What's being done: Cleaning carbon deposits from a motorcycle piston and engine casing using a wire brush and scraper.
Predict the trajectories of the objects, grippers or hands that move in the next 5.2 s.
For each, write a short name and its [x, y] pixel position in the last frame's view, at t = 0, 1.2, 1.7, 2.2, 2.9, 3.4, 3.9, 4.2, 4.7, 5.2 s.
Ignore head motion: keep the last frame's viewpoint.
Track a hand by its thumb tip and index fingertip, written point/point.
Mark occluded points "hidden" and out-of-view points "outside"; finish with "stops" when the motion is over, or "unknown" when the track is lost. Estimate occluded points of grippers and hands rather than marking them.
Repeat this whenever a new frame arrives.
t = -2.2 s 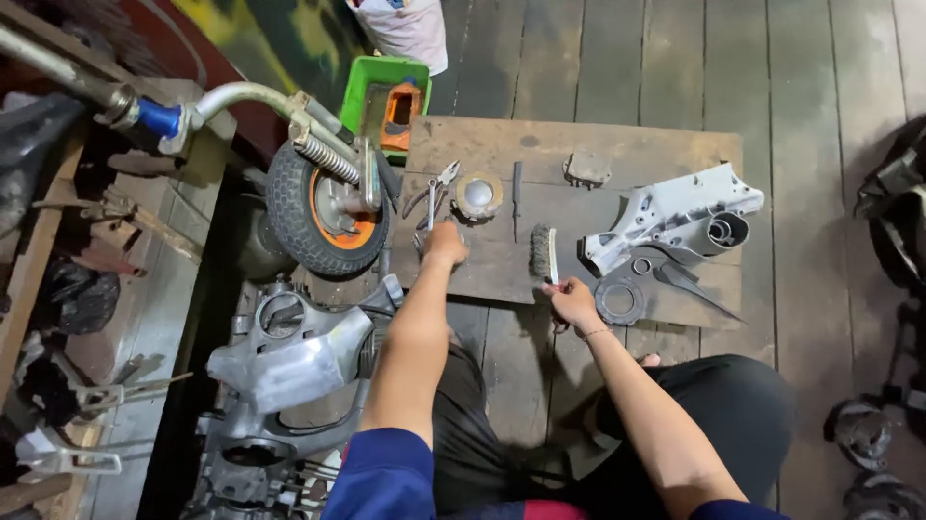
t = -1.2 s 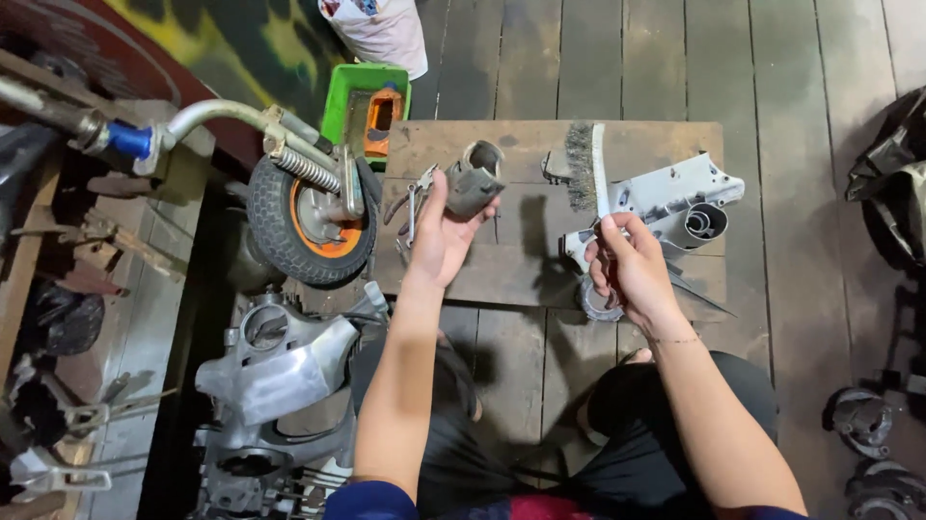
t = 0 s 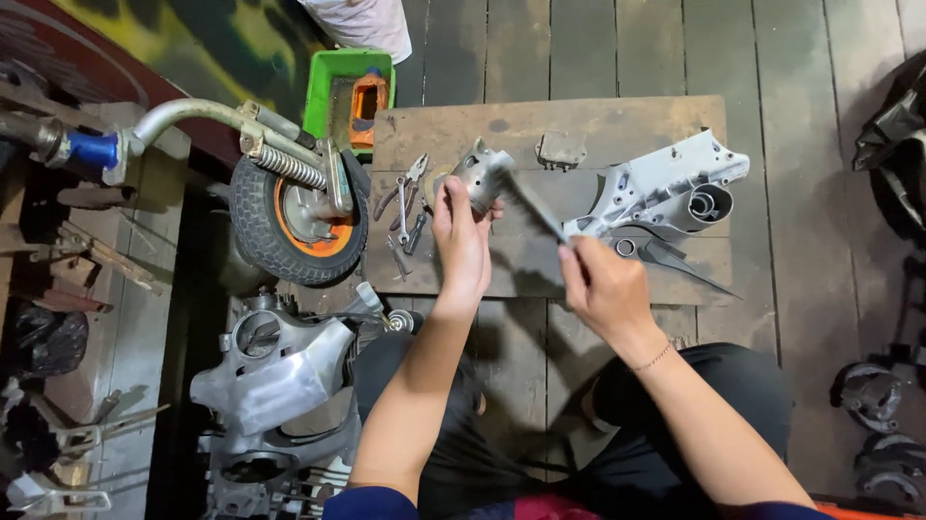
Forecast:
metal piston: [480, 176] [484, 204] [485, 208] [375, 186] [321, 192] [361, 190] [396, 225] [400, 236] [449, 210] [500, 218]
wire brush with red and white handle: [541, 214] [600, 197] [547, 226] [564, 207] [483, 264] [502, 268] stops
dark folded sandpaper strip: [680, 264] [680, 264] [680, 264] [680, 264] [680, 264] [666, 258] [654, 269] [654, 271] [592, 222] [540, 216]
left hand: [451, 179]/[471, 175] [520, 194]/[475, 170] [509, 198]/[475, 174] [414, 163]/[357, 156] [353, 166]/[312, 168] [404, 171]/[352, 164] [455, 209]/[383, 195] [445, 207]/[379, 206] [476, 188]/[436, 182] [516, 206]/[497, 185]
right hand: [565, 251]/[569, 255] [617, 239]/[605, 247] [582, 259]/[584, 271] [580, 239]/[588, 250] [507, 282]/[521, 269] [665, 274]/[683, 260] [671, 285]/[683, 268] [668, 279]/[697, 266] [626, 223]/[627, 213] [565, 215]/[569, 210]

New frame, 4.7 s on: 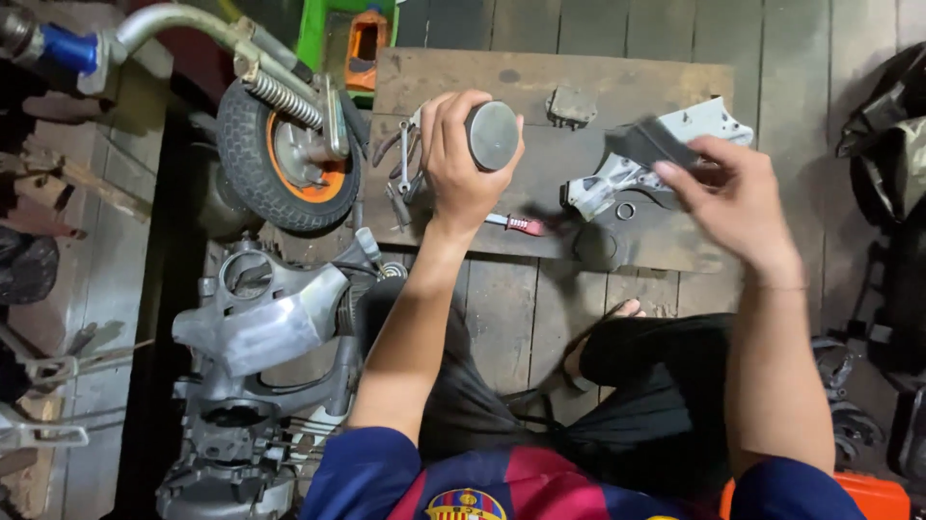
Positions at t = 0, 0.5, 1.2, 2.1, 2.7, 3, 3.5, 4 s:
metal piston: [491, 136] [536, 153] [549, 163] [533, 147] [530, 142] [530, 144] [540, 152] [539, 155]
dark folded sandpaper strip: [654, 147] [714, 53] [851, 39] outside outside outside outside outside
left hand: [520, 114]/[483, 100] [552, 143]/[540, 115] [563, 153]/[555, 127] [556, 137]/[535, 111] [552, 135]/[530, 109] [552, 137]/[532, 108] [561, 145]/[546, 117] [556, 151]/[545, 120]
right hand: [658, 170]/[658, 162] [603, 155]/[608, 149] [636, 146]/[638, 142] [614, 156]/[620, 153] [597, 168]/[605, 170] stops

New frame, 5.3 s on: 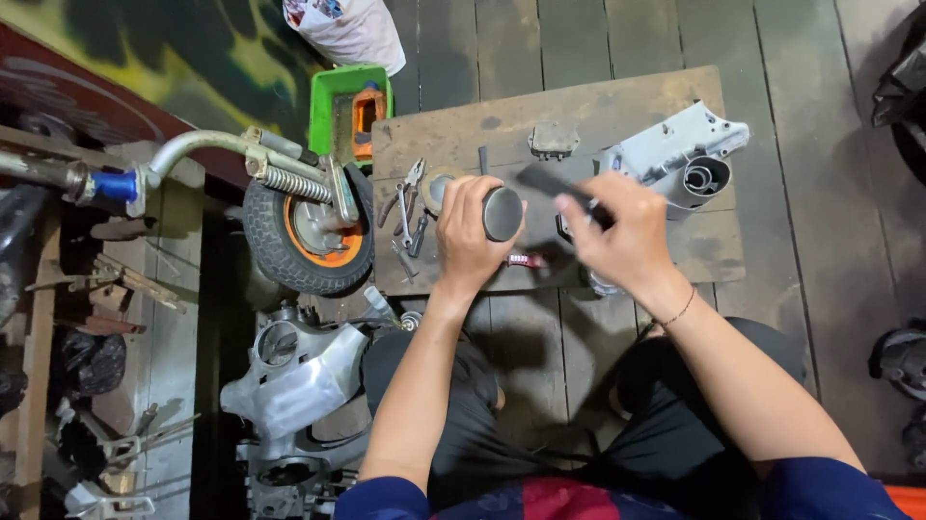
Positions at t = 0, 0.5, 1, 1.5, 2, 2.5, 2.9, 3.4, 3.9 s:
metal piston: [502, 214] [503, 213] [501, 211] [500, 210] [501, 210] [497, 205] [467, 194] [491, 200] [486, 199]
dark folded sandpaper strip: [558, 189] [559, 186] [570, 173] [567, 181] [565, 182] [578, 165] [573, 167] [545, 197] [537, 206]
left hand: [517, 202]/[498, 183] [521, 200]/[499, 181] [519, 200]/[497, 180] [517, 198]/[495, 180] [518, 202]/[495, 180] [525, 199]/[494, 177] [413, 168]/[469, 162] [431, 180]/[481, 161] [426, 182]/[473, 162]
right hand: [561, 199]/[571, 199] [565, 197]/[574, 198] [575, 187]/[588, 180] [573, 190]/[582, 186] [575, 195]/[584, 191] [587, 181]/[593, 182] [583, 179]/[589, 185] [552, 206]/[559, 205] [543, 213]/[550, 206]

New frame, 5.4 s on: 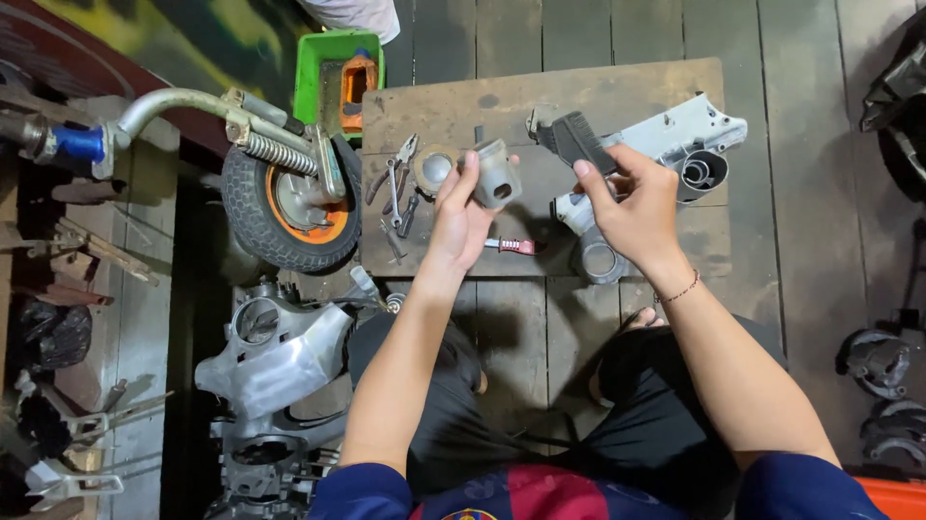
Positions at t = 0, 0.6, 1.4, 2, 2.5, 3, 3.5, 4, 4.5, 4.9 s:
dark folded sandpaper strip: [580, 147] [559, 165] [539, 185] [579, 148] [559, 157] [563, 156] [575, 153] [571, 154] [573, 157] [528, 198]
left hand: [471, 155]/[488, 143] [459, 155]/[483, 145] [463, 165]/[458, 134] [468, 160]/[465, 136] [466, 157]/[499, 144] [465, 156]/[496, 140] [466, 154]/[491, 136] [465, 158]/[490, 141] [466, 157]/[480, 134] [453, 161]/[470, 136]
right hand: [584, 162]/[584, 170] [568, 180]/[577, 189] [552, 195]/[560, 201] [587, 165]/[594, 172] [570, 180]/[569, 189] [574, 172]/[579, 178] [584, 169]/[587, 177] [582, 172]/[589, 180] [583, 168]/[586, 170] [557, 195]/[541, 187]

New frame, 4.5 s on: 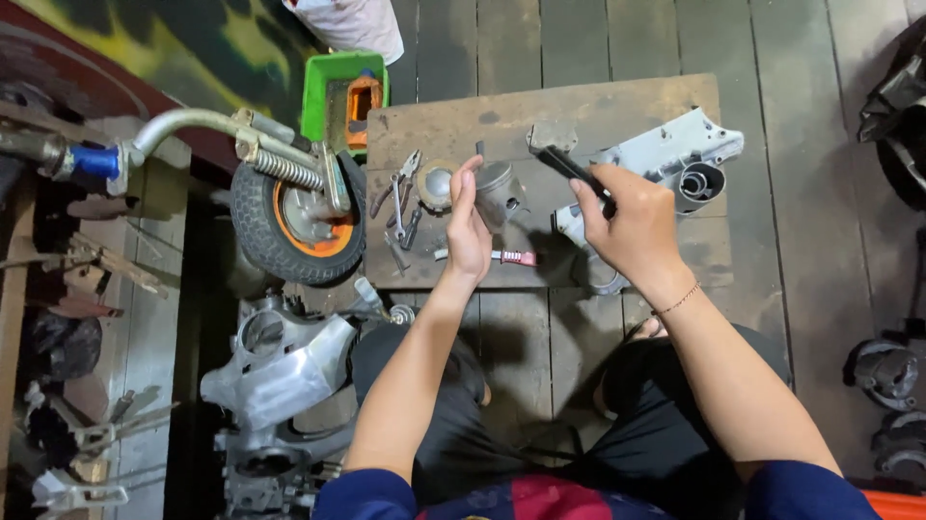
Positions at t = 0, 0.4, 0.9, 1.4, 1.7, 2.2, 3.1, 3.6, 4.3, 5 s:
metal piston: [498, 192] [492, 194] [491, 195] [497, 198] [495, 199] [492, 197] [499, 200] [500, 201] [494, 196] [535, 210]
dark folded sandpaper strip: [572, 170] [528, 210] [540, 196] [549, 191] [564, 177] [536, 205] [535, 224] [528, 212] [573, 167] [572, 169]
left hand: [468, 171]/[482, 149] [456, 175]/[471, 152] [461, 174]/[476, 151] [459, 176]/[480, 154] [455, 175]/[483, 150] [455, 172]/[481, 146] [459, 178]/[484, 154] [465, 179]/[485, 155] [461, 175]/[476, 151] [516, 184]/[505, 165]
right hand: [581, 181]/[584, 183] [556, 207]/[540, 200] [565, 201]/[556, 192] [572, 196]/[562, 191] [584, 182]/[582, 176] [559, 208]/[549, 200] [554, 214]/[539, 206] [561, 209]/[547, 200] [587, 176]/[587, 169] [524, 218]/[579, 157]

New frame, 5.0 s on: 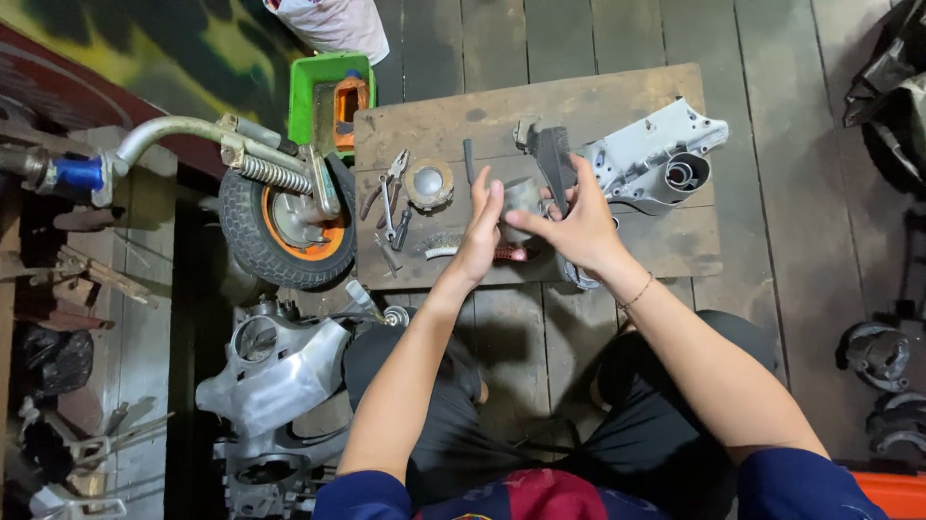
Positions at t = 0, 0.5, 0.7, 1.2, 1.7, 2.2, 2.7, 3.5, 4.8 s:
metal piston: [519, 207] [517, 206] [511, 210] [508, 209] [490, 199] [494, 203] [487, 204] [488, 198] [488, 190]
dark folded sandpaper strip: [554, 165] [556, 165] [548, 165] [545, 168] [532, 180] [533, 187] [515, 202] [530, 188] [549, 169]
left hand: [498, 182]/[488, 163] [489, 182]/[528, 177] [467, 175]/[528, 168] [487, 183]/[519, 181] [469, 168]/[495, 173] [469, 172]/[495, 171] [453, 173]/[492, 165] [444, 173]/[490, 157] [473, 177]/[492, 161]
right hand: [508, 215]/[562, 153] [519, 205]/[562, 160] [506, 217]/[552, 150] [506, 221]/[540, 168] [538, 194]/[538, 204] [538, 196]/[542, 206] [527, 216]/[535, 225] [535, 201]/[540, 209] [556, 178]/[559, 194]

